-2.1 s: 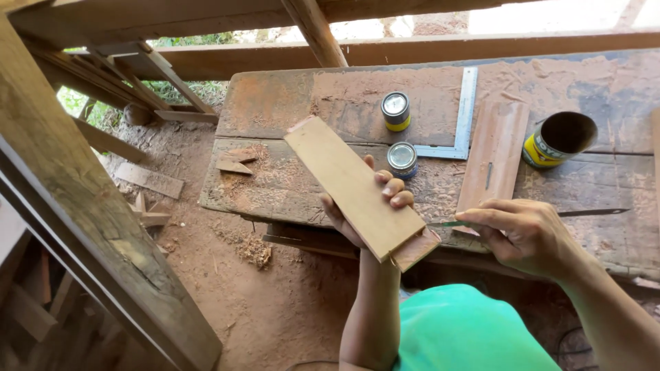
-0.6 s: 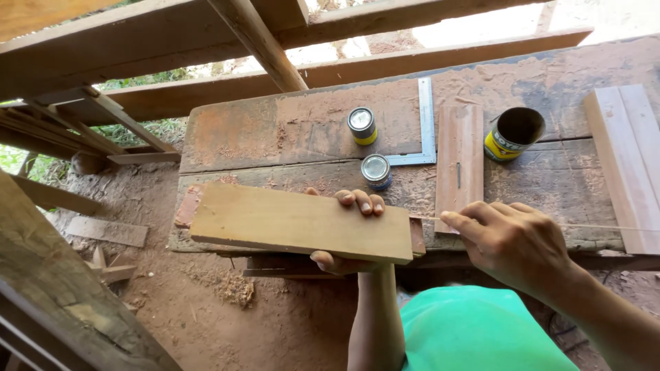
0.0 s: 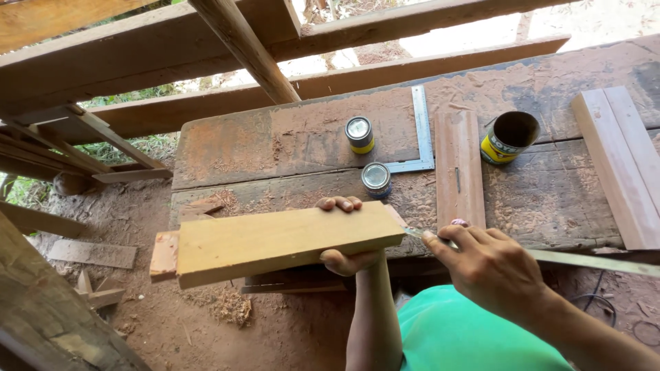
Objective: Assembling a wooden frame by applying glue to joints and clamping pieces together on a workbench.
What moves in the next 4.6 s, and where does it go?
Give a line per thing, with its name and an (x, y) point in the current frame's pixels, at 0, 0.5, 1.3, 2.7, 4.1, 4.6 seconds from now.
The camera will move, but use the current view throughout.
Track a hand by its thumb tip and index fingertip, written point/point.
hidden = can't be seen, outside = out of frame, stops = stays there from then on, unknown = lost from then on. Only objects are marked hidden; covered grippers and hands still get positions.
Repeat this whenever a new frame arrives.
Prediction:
flat wooden rail with tenons: (287, 243) (264, 284) outside (354, 250) (342, 202) (362, 205)
thin metal blade: (541, 255) (573, 257) (466, 215) (558, 164) (519, 147) (501, 155)
left hand: (320, 261)/(315, 206) (327, 282)/(288, 270) outside/(315, 368) (387, 261)/(377, 218) (362, 193)/(347, 207) (374, 197)/(366, 193)
right hand: (452, 246)/(431, 231) (531, 241)/(519, 232) (469, 213)/(458, 214) (496, 208)/(479, 213) (470, 190)/(464, 200) (473, 187)/(465, 185)

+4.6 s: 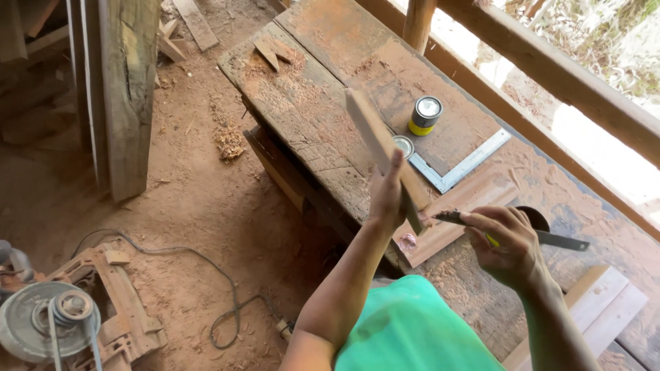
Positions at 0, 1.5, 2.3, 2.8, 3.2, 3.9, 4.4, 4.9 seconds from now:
flat wooden rail with tenons: (386, 155) (389, 168) (395, 173) (399, 173) (397, 167) (336, 176) (331, 193) (360, 190)
thin metal blade: (513, 231) (512, 217) (494, 232) (514, 232) (509, 246) (481, 266) (443, 250) (467, 250)
left hand: (399, 153)/(398, 157) (398, 163)/(400, 169) (381, 171)/(405, 173) (380, 173)/(404, 162) (381, 168)/(408, 158) (311, 183)/(361, 170) (308, 197)/(356, 188) (338, 187)/(374, 187)
right hand: (466, 230)/(463, 220) (476, 197)/(479, 195) (463, 221)/(465, 212) (475, 216)/(482, 202) (456, 229)/(450, 220) (446, 252)/(437, 245) (437, 253)/(429, 248) (450, 251)/(443, 237)

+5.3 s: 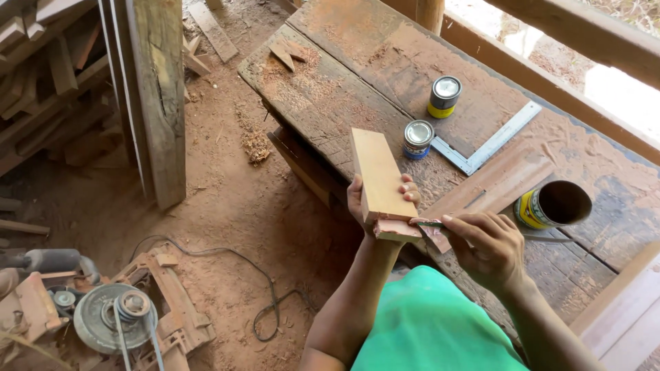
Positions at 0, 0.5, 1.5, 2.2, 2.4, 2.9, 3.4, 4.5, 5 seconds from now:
flat wooden rail with tenons: (383, 181) (387, 180) (368, 169) (340, 144) (289, 168) (217, 258) (224, 219) (533, 280) (484, 272)
thin metal blade: (493, 231) (531, 211) (492, 240) (519, 246) (496, 187) (497, 242) (498, 254) outside outside
thick mortised wooden beam: (639, 335) (639, 335) (639, 335) (639, 335) (639, 335) (639, 335) (639, 335) (639, 335) outside
left hand: (354, 177)/(400, 175) (365, 174)/(403, 176) (362, 177)/(384, 160) (386, 168)/(338, 144) (332, 201)/(326, 179) (252, 271)/(241, 260) (278, 249)/(264, 201) (541, 308)/(547, 269) (490, 280)/(495, 276)
right hand: (446, 227)/(442, 223) (461, 206)/(461, 204) (458, 254)/(450, 231) (451, 241)/(440, 231) (483, 203)/(477, 188) (460, 241)/(462, 226) (479, 261)/(493, 249) outside outside/(586, 365)

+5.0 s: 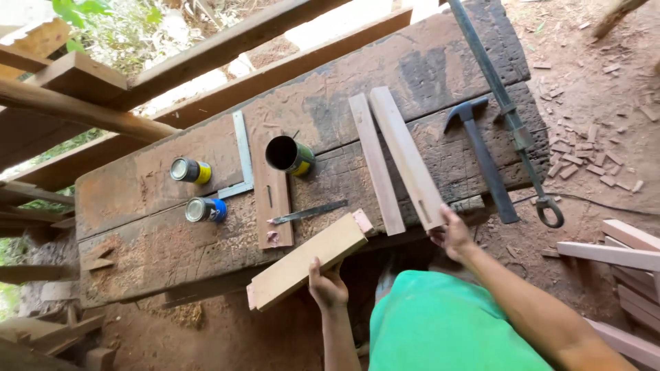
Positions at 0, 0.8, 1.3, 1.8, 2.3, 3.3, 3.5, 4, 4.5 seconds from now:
flat wooden rail with tenons: (308, 261) (357, 212) (358, 209) (369, 227) (371, 218) (365, 208) (370, 195) (374, 208) (449, 143)
thick mortised wooden beam: (407, 157) (419, 149) (417, 154) (418, 157) (423, 150) (413, 158) (404, 163) (405, 160) (461, 127)
left hand: (314, 262)/(319, 252) (374, 215)/(360, 216) (377, 212)/(363, 212) (390, 225)/(377, 226) (393, 222)/(379, 219) (384, 211)/(374, 209) (395, 207)/(390, 205) (398, 232)/(393, 225) (409, 211)/(375, 202)
right hand: (443, 208)/(428, 215) (449, 204)/(444, 198) (445, 214)/(441, 204) (443, 214)/(445, 200) (451, 213)/(450, 202) (430, 187)/(428, 190) (435, 176)/(459, 172) (442, 191)/(425, 199) (508, 198)/(479, 194)

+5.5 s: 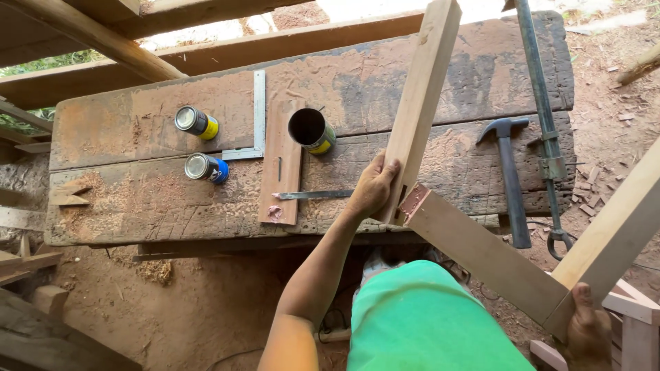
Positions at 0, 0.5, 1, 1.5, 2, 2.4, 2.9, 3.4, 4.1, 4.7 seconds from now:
flat wooden rail with tenons: (487, 258) (480, 256) (480, 252) (475, 254) (443, 242) (424, 217) (428, 216) (432, 215) (436, 220) (426, 219)
thin metal blade: (317, 195) (317, 195) (317, 195) (317, 195) (317, 195) (317, 195) (317, 195) (313, 191) (285, 178) (301, 181)
thick mortised wooden beam: (617, 239) (616, 233) (613, 226) (590, 167) (517, 155) (472, 148) (471, 144) (473, 143) (476, 148) (479, 148)
narrow mortised wooden beam: (419, 111) (413, 113) (383, 111) (413, 133) (356, 168) (349, 159) (360, 152) stops
left hand: (395, 162)/(392, 149) (392, 166)/(386, 147) (379, 164)/(368, 149) (386, 195)/(381, 172) (354, 212)/(350, 198) (353, 190)/(343, 181) (360, 193)/(353, 185) (325, 191)/(326, 186) (291, 178)/(293, 176) (331, 201)/(323, 183)
right hand: (586, 286)/(567, 293) (585, 290)/(585, 292) (583, 284)/(575, 281) (586, 248)/(585, 245) (519, 211)/(521, 208) (472, 194)/(482, 193) (484, 187)/(491, 192) (481, 192)/(490, 190) (486, 198)/(498, 198) (513, 206)/(512, 206)

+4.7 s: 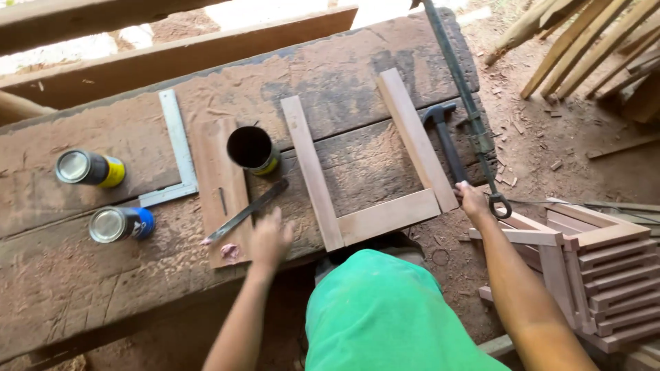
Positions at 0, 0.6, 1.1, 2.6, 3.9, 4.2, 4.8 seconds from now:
flat wooden rail with tenons: (388, 216) (373, 208) (382, 217) (399, 215) (391, 213) (384, 210) (388, 205)
thick mortised wooden beam: (417, 140) (414, 128) (421, 139) (436, 137) (426, 136) (422, 132) (429, 125)
narrow mortised wooden beam: (311, 173) (302, 156) (312, 163) (325, 162) (314, 166) (309, 162) (322, 154)
left hand: (296, 227)/(280, 211) (338, 222)/(312, 226) (344, 229)/(318, 221) (345, 250)/(323, 226) (343, 247)/(327, 232) (331, 248)/(315, 230) (414, 194)/(410, 195)
right hand: (459, 185)/(456, 185) (421, 216)/(446, 189) (429, 227)/(451, 195) (437, 219)/(462, 185) (402, 228)/(395, 199) (396, 229)/(394, 199) (471, 205)/(479, 190)

